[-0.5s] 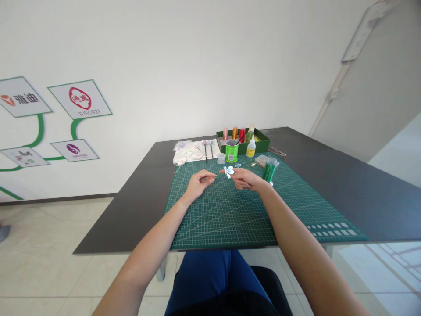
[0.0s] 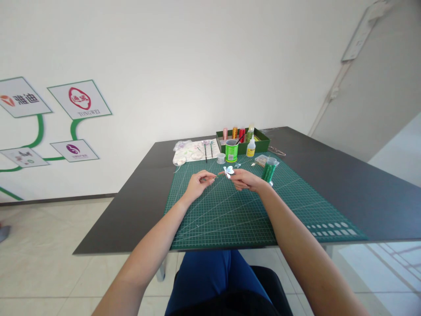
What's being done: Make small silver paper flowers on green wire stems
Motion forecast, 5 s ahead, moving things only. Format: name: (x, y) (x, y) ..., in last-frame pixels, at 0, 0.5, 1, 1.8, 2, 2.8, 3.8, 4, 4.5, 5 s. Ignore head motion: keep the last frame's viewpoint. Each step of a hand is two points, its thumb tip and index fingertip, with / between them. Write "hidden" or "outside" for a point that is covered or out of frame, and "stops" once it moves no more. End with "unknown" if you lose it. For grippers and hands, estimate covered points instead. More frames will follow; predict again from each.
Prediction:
silver paper flower on green wire stem: (228, 172) (223, 167) (218, 161) (217, 161) (217, 160) (217, 160) (209, 155) (202, 151) (206, 154) (217, 160)
left hand: (215, 180)/(216, 178) (214, 179)/(213, 176) (210, 175)/(209, 171) (209, 175)/(208, 171) (209, 175)/(208, 170) (209, 175)/(208, 171) (205, 172)/(202, 168) (201, 171)/(199, 166) (203, 171)/(201, 167) (210, 176)/(209, 171)
right hand: (226, 178)/(221, 178) (228, 175)/(221, 175) (232, 169)/(227, 170) (231, 169)/(228, 170) (231, 169)/(228, 171) (230, 170)/(227, 171) (230, 173)/(226, 174) (229, 174)/(226, 176) (229, 171)/(224, 169) (220, 183)/(218, 159)

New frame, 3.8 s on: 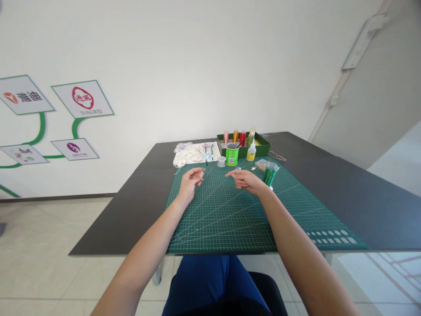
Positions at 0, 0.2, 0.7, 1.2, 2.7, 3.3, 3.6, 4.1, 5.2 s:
silver paper flower on green wire stem: (209, 158) (202, 153) (206, 156) (217, 163) (217, 162) (212, 159) (214, 162) (225, 176) (238, 196)
left hand: (205, 175)/(202, 170) (201, 173)/(199, 168) (203, 174)/(201, 169) (210, 178)/(209, 174) (210, 178)/(209, 173) (207, 175)/(206, 171) (207, 176)/(205, 172) (212, 184)/(213, 182) (222, 195)/(224, 196)
right hand: (230, 176)/(226, 177) (229, 177)/(226, 179) (229, 174)/(224, 172) (219, 186)/(218, 162) (230, 171)/(228, 175) (230, 174)/(227, 181) (231, 179)/(226, 181) (233, 172)/(228, 175) (232, 169)/(228, 171)

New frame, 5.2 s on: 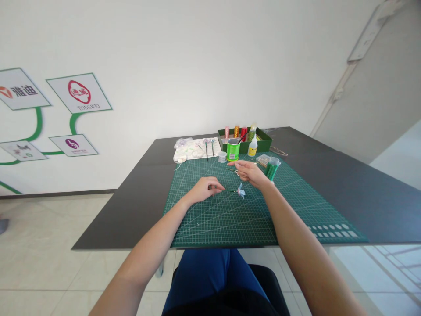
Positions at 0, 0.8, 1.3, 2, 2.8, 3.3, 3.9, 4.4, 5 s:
silver paper flower on green wire stem: (239, 191) (235, 175) (230, 168) (221, 160) (210, 151) (210, 152) (226, 165) (224, 163) (223, 162)
left hand: (223, 191)/(225, 192) (220, 182)/(220, 181) (218, 179)/(217, 177) (213, 174)/(212, 170) (207, 170)/(205, 166) (207, 171)/(205, 166) (216, 177)/(215, 174) stops
right hand: (234, 165)/(229, 167) (230, 176)/(225, 175) (224, 176)/(221, 178) (223, 180)/(220, 183) (231, 166)/(228, 168) (234, 166)/(236, 166) (216, 179)/(211, 177) (216, 176)/(214, 178) (216, 175)/(213, 177)

